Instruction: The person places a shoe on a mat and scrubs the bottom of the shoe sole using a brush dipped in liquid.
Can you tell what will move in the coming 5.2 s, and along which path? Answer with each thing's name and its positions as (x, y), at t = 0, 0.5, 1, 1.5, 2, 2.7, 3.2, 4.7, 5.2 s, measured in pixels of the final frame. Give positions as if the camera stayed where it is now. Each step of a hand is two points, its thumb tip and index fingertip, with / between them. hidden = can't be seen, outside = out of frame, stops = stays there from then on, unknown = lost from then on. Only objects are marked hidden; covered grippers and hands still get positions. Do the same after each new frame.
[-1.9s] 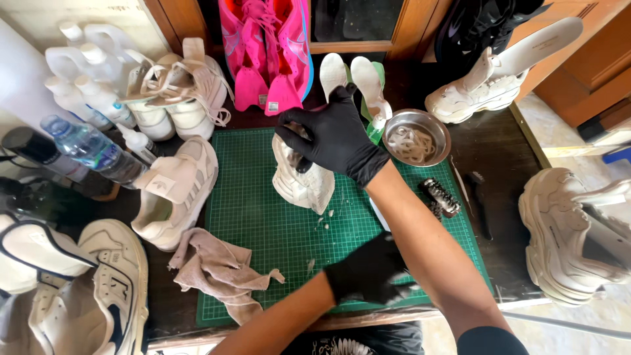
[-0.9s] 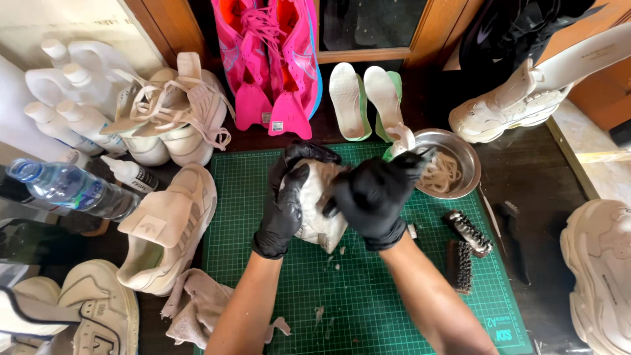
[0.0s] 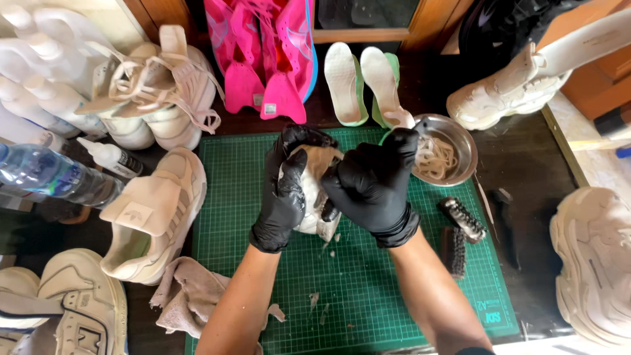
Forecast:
white soapy sneaker: (314, 192) (320, 192) (319, 189) (321, 193) (302, 197) (304, 190) (297, 194) (300, 185) (307, 183)
black long-handled scrub brush: (336, 204) (343, 194) (338, 196) (342, 196) (317, 187) (323, 198) (319, 193) (322, 201) (316, 210)
left hand: (328, 152)/(330, 134) (323, 154)/(331, 136) (319, 148)/(331, 139) (315, 146)/(331, 138) (298, 137)/(306, 122) (305, 150)/(310, 133) (283, 148)/(305, 141) (290, 149)/(303, 141) (285, 149)/(299, 145)
right hand: (334, 162)/(352, 195) (359, 147)/(369, 190) (351, 152)/(362, 188) (351, 162)/(362, 200) (332, 135)/(345, 181) (341, 154)/(350, 195) (324, 146)/(336, 174) (342, 152)/(344, 186) (331, 168)/(344, 202)

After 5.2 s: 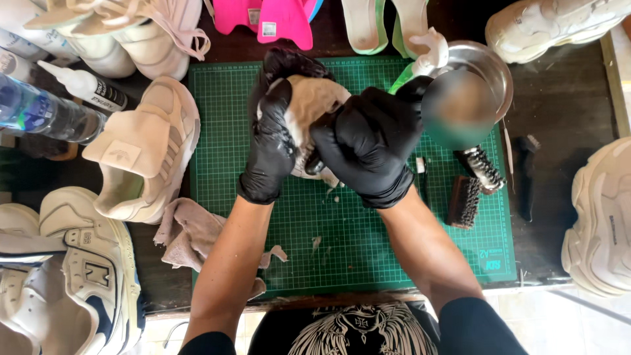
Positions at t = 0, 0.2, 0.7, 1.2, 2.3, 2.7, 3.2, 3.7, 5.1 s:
white soapy sneaker: (311, 125) (312, 131) (311, 140) (312, 141) (326, 139) (326, 145) (327, 143) (326, 145) (325, 139)
black long-handled scrub brush: (320, 159) (327, 150) (329, 156) (331, 165) (337, 151) (347, 142) (346, 148) (339, 158) (343, 160)
left hand: (285, 82)/(303, 76) (284, 76)/(302, 72) (288, 88)/(316, 81) (286, 95)/(314, 82) (297, 94)/(297, 68) (296, 89)/(316, 85) (309, 82)/(323, 81) (304, 84)/(325, 75) (293, 85)/(299, 66)
right hand: (341, 107)/(354, 150) (348, 99)/(361, 140) (353, 97)/(366, 142) (352, 100)/(373, 149) (357, 88)/(381, 137) (350, 90)/(379, 133) (367, 96)/(386, 139) (364, 88)/(375, 139) (367, 99)/(376, 155)

